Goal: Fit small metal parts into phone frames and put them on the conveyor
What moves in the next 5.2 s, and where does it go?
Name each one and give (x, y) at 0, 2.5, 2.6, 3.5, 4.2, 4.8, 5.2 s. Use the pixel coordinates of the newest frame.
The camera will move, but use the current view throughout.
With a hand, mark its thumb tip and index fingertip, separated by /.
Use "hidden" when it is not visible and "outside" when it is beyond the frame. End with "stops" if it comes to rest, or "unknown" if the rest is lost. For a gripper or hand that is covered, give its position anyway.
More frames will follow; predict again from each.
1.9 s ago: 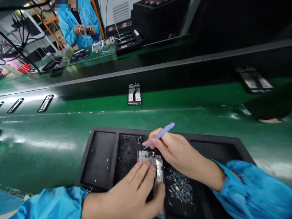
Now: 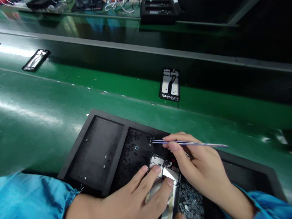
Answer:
blue-purple tweezers: (189, 144) (216, 159) (228, 166) (211, 159) (211, 165) (204, 149) (201, 148)
black and silver phone frame: (162, 189) hidden hidden (181, 206) (184, 206) (186, 203) (188, 203)
right hand: (171, 141)/(164, 141) (179, 154)/(185, 162) (187, 151)/(190, 162) (196, 146)/(198, 171) (195, 152)/(191, 170) (200, 146)/(184, 157) (197, 145)/(185, 157)

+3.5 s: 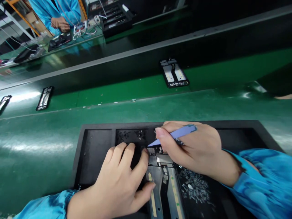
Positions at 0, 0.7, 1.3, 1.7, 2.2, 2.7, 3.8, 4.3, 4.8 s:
blue-purple tweezers: (172, 136) (173, 141) (166, 129) (165, 129) (165, 128) (166, 129) (177, 115) (168, 125) (162, 126)
black and silver phone frame: (163, 186) (165, 185) (167, 182) (169, 181) (173, 184) (175, 179) (174, 191) (171, 195) (174, 198)
left hand: (152, 181)/(146, 152) (151, 181)/(146, 149) (147, 178)/(145, 150) (148, 177)/(147, 146) (138, 153)/(140, 142) (148, 150)/(145, 149) (150, 151)/(146, 146) (148, 150)/(146, 146) (156, 151)/(148, 148)
right hand: (158, 129)/(169, 149) (157, 134)/(162, 150) (156, 128)/(158, 141) (156, 128)/(160, 141) (155, 127)/(160, 140) (157, 125)/(163, 143) (166, 105)/(175, 126) (153, 120)/(164, 132) (150, 123)/(155, 131)

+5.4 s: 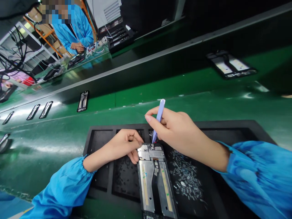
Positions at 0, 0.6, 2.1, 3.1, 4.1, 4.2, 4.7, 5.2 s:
blue-purple tweezers: (158, 120) (159, 123) (188, 131) (198, 171) (166, 135) (157, 135) (157, 141) (160, 146)
black and silver phone frame: (155, 181) (154, 181) (154, 205) (133, 88) stops
black and silver phone frame: (83, 101) (83, 101) (83, 101) (83, 101) (156, 190) stops
left hand: (145, 146)/(142, 145) (146, 147)/(142, 145) (155, 196)/(130, 165) (125, 86)/(114, 78) (174, 206)/(156, 170) (182, 211)/(152, 167) (157, 215)/(164, 194) (158, 213)/(165, 196)
right hand: (147, 118)/(147, 121) (148, 120)/(147, 124) (175, 133)/(179, 144) (185, 160)/(176, 160) (148, 129)/(168, 151) (141, 130)/(159, 150) (139, 136)/(157, 152) (139, 138)/(158, 155)

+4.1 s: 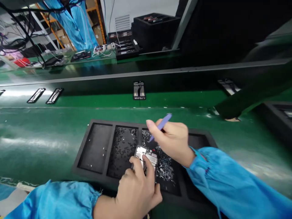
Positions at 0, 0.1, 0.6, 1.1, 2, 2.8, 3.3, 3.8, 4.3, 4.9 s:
blue-purple tweezers: (160, 127) (153, 127) (152, 133) (154, 136) (168, 125) (147, 131) (152, 128) (150, 130) (150, 132) (147, 130)
black and silver phone frame: (144, 170) (146, 170) (146, 171) (146, 171) (146, 169) (144, 168) (143, 168) (143, 168) (142, 164) (146, 166)
left hand: (155, 185)/(146, 158) (160, 188)/(143, 155) (144, 187)/(150, 174) (144, 186)/(150, 175) (143, 187)/(152, 174) (140, 193)/(153, 181) (141, 194)/(153, 178) (141, 186)/(151, 174) (139, 160)/(138, 146) (137, 161)/(139, 147)
right hand: (150, 121)/(160, 139) (143, 122)/(153, 139) (140, 128)/(150, 142) (139, 129)/(150, 144) (147, 126)/(149, 131) (137, 133)/(138, 137) (140, 132)/(141, 136) (139, 133)/(139, 138) (139, 133)/(140, 139) (139, 130)/(139, 137)

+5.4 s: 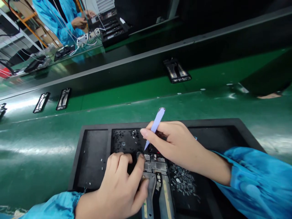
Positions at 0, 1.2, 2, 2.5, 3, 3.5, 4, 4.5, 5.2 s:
blue-purple tweezers: (154, 128) (155, 134) (156, 134) (163, 121) (185, 116) (173, 130) (174, 133) (176, 138) (171, 159)
black and silver phone frame: (155, 187) (156, 187) (156, 187) (156, 188) (137, 138) (117, 85) (116, 87) (115, 93) (115, 93)
black and silver phone frame: (63, 99) (63, 99) (63, 99) (63, 99) (63, 99) (63, 99) (63, 99) (85, 94) (89, 95)
left hand: (143, 178)/(143, 157) (142, 177)/(143, 155) (143, 177)/(144, 153) (143, 184)/(143, 163) unknown
right hand: (141, 130)/(149, 143) (147, 133)/(142, 124) (149, 132)/(144, 125) (152, 119)/(151, 116) (163, 123)/(163, 128) (162, 135)/(162, 144) (162, 135)/(156, 138) (161, 141)/(157, 142) (161, 151)/(147, 147)

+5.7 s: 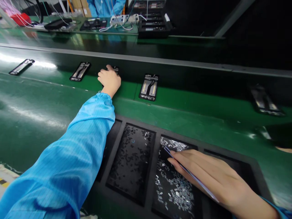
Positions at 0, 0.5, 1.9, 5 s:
blue-purple tweezers: (191, 174) (185, 172) (176, 143) (174, 137)
black and silver phone frame: (112, 77) (123, 63) (153, 187) hidden
left hand: (118, 78)/(108, 68) (130, 69)/(117, 57) (151, 201)/(166, 192) unknown
right hand: (179, 159)/(169, 154) (175, 163)/(168, 158) (168, 144)/(159, 149) (158, 139)/(157, 143)

